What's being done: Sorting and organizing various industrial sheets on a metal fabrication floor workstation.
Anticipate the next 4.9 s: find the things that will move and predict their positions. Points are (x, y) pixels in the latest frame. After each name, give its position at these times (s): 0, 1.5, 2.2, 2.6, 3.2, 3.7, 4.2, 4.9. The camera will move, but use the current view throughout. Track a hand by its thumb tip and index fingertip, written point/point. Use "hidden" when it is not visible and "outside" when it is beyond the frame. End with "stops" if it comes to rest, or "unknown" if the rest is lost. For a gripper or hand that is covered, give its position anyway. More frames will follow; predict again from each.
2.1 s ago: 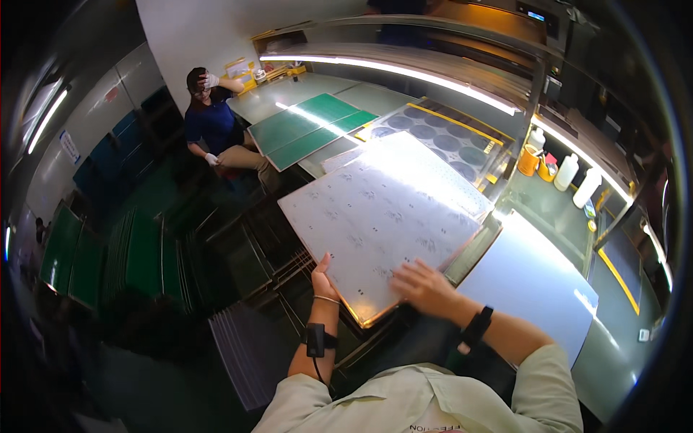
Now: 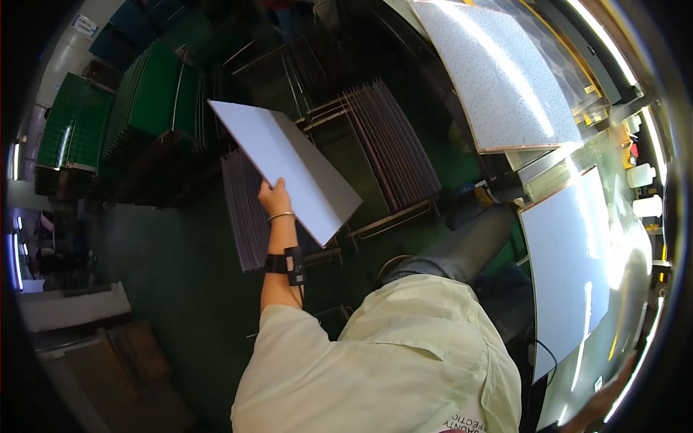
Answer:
white copper-edged panel: (290, 171) (344, 155) (350, 153) (358, 156) (353, 151) (362, 157) hidden hidden
clear film with printed circles: hidden (578, 262) hidden hidden (582, 261) (582, 259) (600, 278) (555, 273)
left hand: (282, 178)/(275, 173) (347, 167)/(340, 153) (353, 165)/(346, 150) (361, 167)/(353, 152) (355, 170)/(348, 152) (367, 170)/(346, 171) (470, 218)/(473, 234) (483, 198)/(480, 195)
right hand: (619, 367)/(634, 354) (549, 367)/(555, 348) unknown

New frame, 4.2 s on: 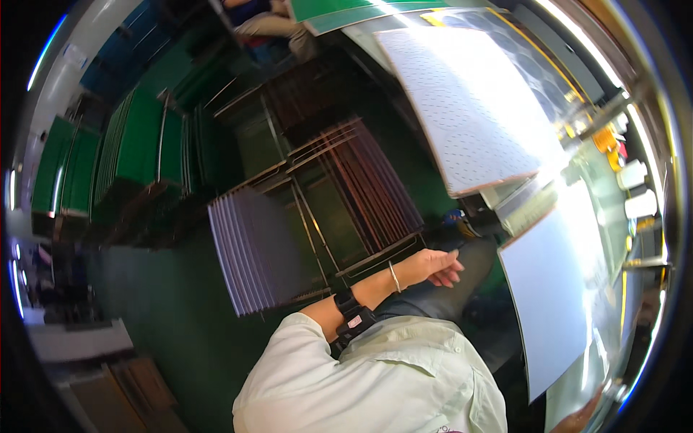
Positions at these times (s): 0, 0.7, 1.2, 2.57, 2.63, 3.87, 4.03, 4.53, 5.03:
clear film with printed circles: (593, 292) (546, 293) (550, 296) (554, 288) (550, 286) (545, 291) (545, 291) (538, 286) (550, 292)
left hand: (450, 256)/(455, 269) (460, 238)/(458, 232) (485, 232)/(484, 229) (484, 247)/(496, 220) (481, 248)/(499, 228) (565, 194)/(569, 172) (565, 195)/(567, 169) (510, 253)/(515, 210) (468, 219)/(470, 226)
right hand: (585, 406)/(597, 390) (511, 402)/(521, 400) (518, 399)/(517, 401) (532, 394)/(551, 384) (544, 378)/(561, 367) (589, 323)/(598, 319) (576, 340)/(588, 336) (519, 400)/(517, 391) (538, 406)/(546, 384)

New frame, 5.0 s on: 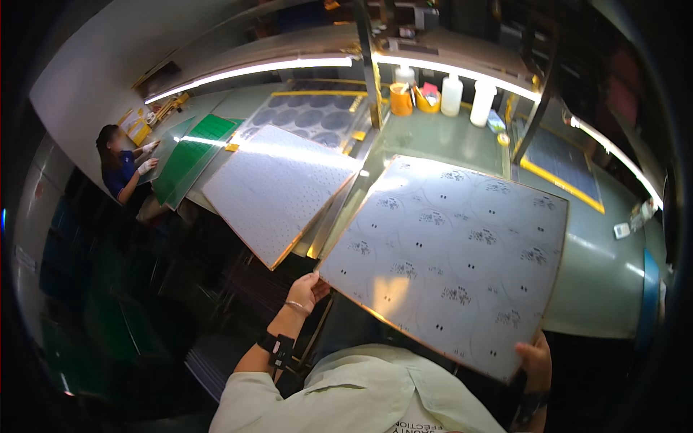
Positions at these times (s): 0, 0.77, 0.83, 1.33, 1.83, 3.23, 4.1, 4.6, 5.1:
white copper-edged panel: hidden hidden hidden (238, 365) (236, 360) (169, 325) (365, 125) (453, 96) (444, 140)
left hand: (315, 270)/(324, 273) (288, 328)/(288, 324) (284, 344)/(282, 343) (257, 392)/(259, 394) (246, 374)/(248, 379) (119, 364)/(118, 370) (262, 181)/(276, 175) (406, 213)/(414, 200) (441, 286)/(455, 279)
right hand: (520, 348)/(518, 323) outside outside (348, 172)/(355, 171) (410, 335)/(409, 331) (261, 362)/(248, 348) (533, 134)/(550, 108) unknown

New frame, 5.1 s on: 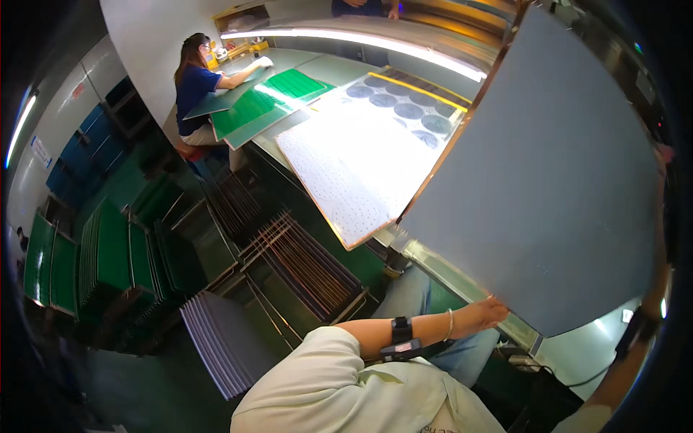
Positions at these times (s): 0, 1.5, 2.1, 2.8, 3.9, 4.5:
white copper-edged panel: (355, 173) (342, 165) (371, 122) (324, 191) (328, 193) (339, 182)
white copper-edged panel: (547, 184) (487, 259) stops
clear film with printed circles: hidden hidden hidden (317, 192) (403, 125) (472, 270)
clear film with dot pattern: (355, 173) (337, 165) (353, 126) hidden hidden hidden
left hand: (497, 310)/(507, 307) (321, 198)/(325, 197) (300, 210)/(306, 201) (299, 225)/(311, 218) (298, 225)/(283, 221) (358, 273)/(358, 260)
right hand: (639, 164)/(637, 146) (418, 283)/(408, 277) (438, 152)/(438, 143) (352, 263)/(333, 247) (540, 179)/(539, 186) (512, 367)/(509, 366)

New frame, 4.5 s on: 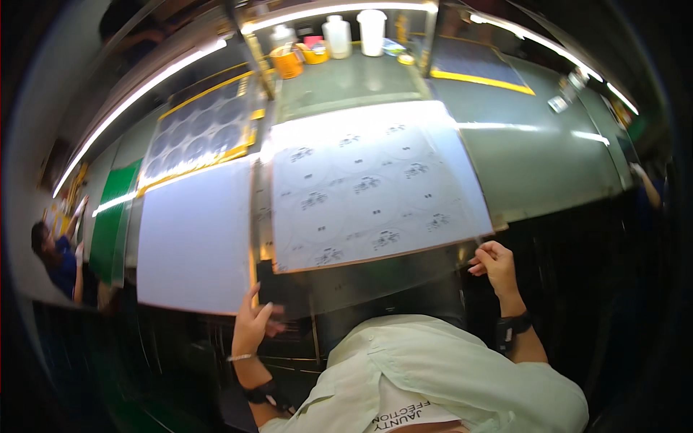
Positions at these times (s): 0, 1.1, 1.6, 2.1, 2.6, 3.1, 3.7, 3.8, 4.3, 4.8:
white copper-edged panel: (374, 184) (374, 184) (374, 184) (374, 184) (374, 184) (374, 184) (374, 184) (374, 184) (377, 181) (361, 135)
clear film with printed circles: (363, 200) (373, 190) (366, 189) (364, 184) (372, 186) (375, 185) (375, 185) (375, 185) (373, 184) (352, 139)
left hand: (264, 301)/(259, 287) (270, 268)/(265, 264) (284, 271)/(274, 260) (284, 266)/(283, 249) (289, 166)/(277, 152) (288, 143)/(272, 133) (297, 185)/(267, 170) (301, 231)/(271, 211) (263, 270)/(273, 279) (140, 139)/(141, 154)
right hand: (478, 249)/(476, 249) (489, 229)/(493, 230) (498, 229)/(500, 229) (482, 209)/(478, 188) (434, 119)/(436, 107) (438, 120)/(442, 105) (496, 254)/(499, 226) (500, 254)/(503, 228) (501, 221)/(495, 212) (504, 144)/(499, 139)

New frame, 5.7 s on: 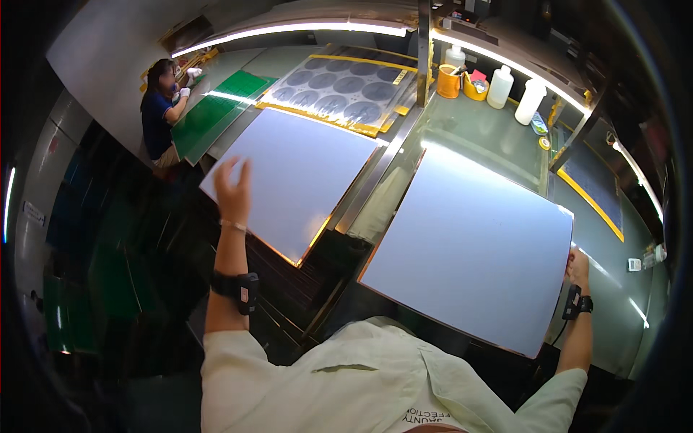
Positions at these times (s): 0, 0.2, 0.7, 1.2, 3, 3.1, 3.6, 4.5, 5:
white copper-edged panel: (292, 179) (292, 179) (277, 174) (248, 117) (193, 241) (173, 262) (205, 307) (242, 297) (243, 280)
white copper-edged panel: (476, 247) (429, 257) stops
left hand: (245, 167)/(240, 167) (240, 226)/(258, 232) (249, 232)/(253, 223) (193, 204)/(223, 180) (174, 289)/(171, 279) (163, 299)/(160, 290) (210, 315)/(204, 311) (256, 306)/(247, 301) (260, 295)/(249, 285)
right hand: (574, 245)/(566, 248) (580, 236)/(574, 236) (433, 241)/(427, 226) (310, 143)/(304, 118) unknown

